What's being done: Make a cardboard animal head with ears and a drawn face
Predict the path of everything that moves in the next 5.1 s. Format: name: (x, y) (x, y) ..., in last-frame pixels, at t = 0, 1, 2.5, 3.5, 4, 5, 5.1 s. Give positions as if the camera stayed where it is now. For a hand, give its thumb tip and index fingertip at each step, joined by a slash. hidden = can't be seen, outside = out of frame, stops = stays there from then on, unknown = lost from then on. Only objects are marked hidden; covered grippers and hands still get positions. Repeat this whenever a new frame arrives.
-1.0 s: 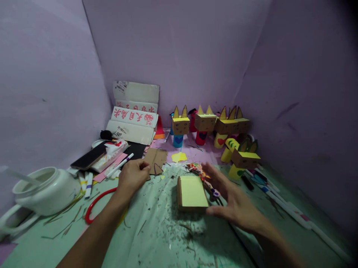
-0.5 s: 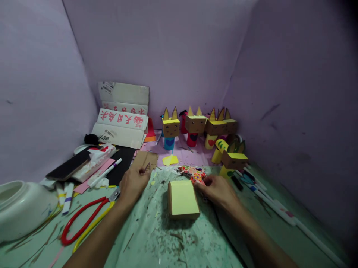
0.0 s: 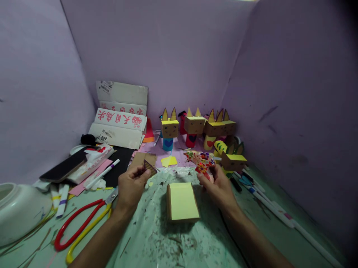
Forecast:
colorful patterned glue gun: (201, 161) (197, 187) (199, 187) (195, 173) stops
triangular cardboard ear: (149, 167) (154, 178) (152, 177) (173, 183) (176, 187) stops
left hand: (152, 170)/(151, 170) (156, 180)/(159, 181) (155, 178)/(158, 180) (170, 185)/(173, 182) (173, 188)/(175, 187) (171, 188)/(174, 191) (171, 188)/(174, 192)
right hand: (198, 174)/(201, 167) (201, 203)/(197, 200) (202, 202)/(208, 209) (197, 183)/(200, 185) (199, 180)/(195, 177) (185, 221)/(186, 180) (185, 220)/(185, 181)

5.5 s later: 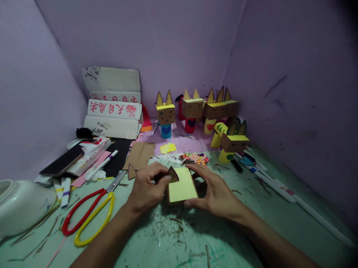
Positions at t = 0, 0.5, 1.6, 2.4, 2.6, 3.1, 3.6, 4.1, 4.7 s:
triangular cardboard ear: (173, 176) (164, 173) (173, 176) stops
left hand: (169, 175)/(171, 178) (161, 172)/(164, 176) (170, 176)/(172, 179) (180, 220)/(170, 165) (178, 218)/(175, 174) (175, 213)/(174, 183) (175, 214)/(175, 184) (176, 212)/(176, 182) (175, 214)/(176, 177)
right hand: (184, 203)/(184, 166) (184, 201)/(184, 166) (185, 202)/(185, 164) (172, 178)/(173, 178) (173, 177)/(173, 177) (175, 178)/(173, 179) (175, 180)/(172, 181) (175, 181)/(171, 182) (194, 171)/(192, 167)

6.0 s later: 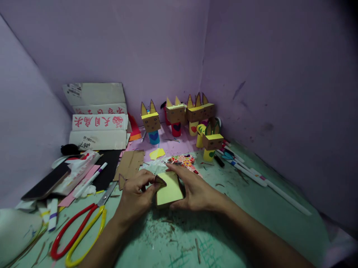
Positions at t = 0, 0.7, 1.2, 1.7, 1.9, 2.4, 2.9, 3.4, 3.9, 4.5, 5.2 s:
triangular cardboard ear: (122, 182) (122, 182) (122, 182) (122, 182) (122, 182) (122, 182) (122, 182) (122, 182) (124, 182) (126, 181) (168, 178)
left hand: (158, 182)/(162, 184) (156, 183)/(160, 186) (155, 184)/(159, 187) (145, 171)/(153, 173) (154, 179)/(157, 178) (159, 185)/(162, 190) (158, 183)/(160, 180) (144, 186)/(151, 184) (122, 174)/(127, 170) (129, 180)/(124, 186) (165, 186)/(166, 186)
right hand: (173, 210)/(164, 165) (172, 209)/(164, 163) (173, 211)/(164, 164) (173, 209)/(163, 166) (173, 209)/(162, 166) (173, 209)/(162, 165) (173, 209)/(163, 165) (172, 208)/(163, 165) (173, 208)/(162, 166) (173, 214)/(165, 164) (173, 186)/(169, 180)

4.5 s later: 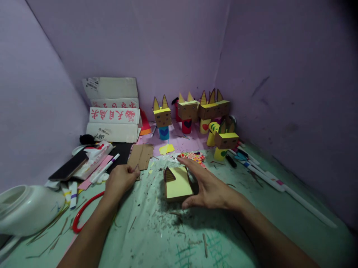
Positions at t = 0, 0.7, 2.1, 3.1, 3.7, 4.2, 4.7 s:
colorful patterned glue gun: (192, 158) (192, 158) (192, 158) hidden (239, 160) (214, 178) (209, 176)
triangular cardboard ear: (137, 172) (184, 173) (185, 171) (182, 166) (176, 165) (177, 169) (173, 168)
left hand: (140, 171)/(135, 177) (177, 179)/(178, 180) (181, 174)/(181, 170) (181, 167)/(180, 169) (176, 166)/(176, 167) (177, 169)/(177, 172) (176, 168)/(177, 171)
right hand: (182, 208)/(177, 159) (185, 180)/(181, 174) (189, 175)/(186, 172) unknown

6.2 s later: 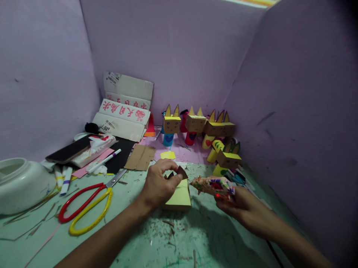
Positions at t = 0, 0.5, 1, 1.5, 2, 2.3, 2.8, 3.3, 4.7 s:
colorful patterned glue gun: (215, 188) (195, 171) (190, 171) stops
triangular cardboard ear: (182, 173) (182, 171) (187, 175) (194, 178) (191, 180) (190, 180) stops
left hand: (179, 175)/(180, 178) (181, 173)/(179, 176) (184, 175)/(185, 168) (182, 210)/(178, 171) (182, 208)/(180, 176) (181, 209)/(179, 173) (182, 210)/(179, 175) (182, 209)/(180, 177) (181, 209)/(178, 173)
right hand: (215, 202)/(207, 194) (197, 177)/(202, 186) (191, 177)/(184, 169) (196, 177)/(195, 176) (195, 178)/(193, 179) (195, 179)/(192, 179) (190, 181)/(191, 180) (188, 181)/(188, 180) (191, 182)/(190, 181)

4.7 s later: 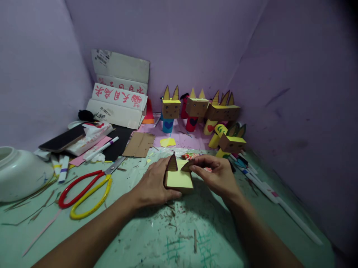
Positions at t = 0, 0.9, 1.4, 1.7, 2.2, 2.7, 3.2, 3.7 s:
left hand: (181, 194)/(178, 159) (171, 169)/(172, 166) (172, 167)/(173, 169) (174, 178)/(172, 156) (177, 191)/(176, 158) (173, 173)/(172, 164) (178, 190)/(178, 165) (177, 190)/(177, 162)

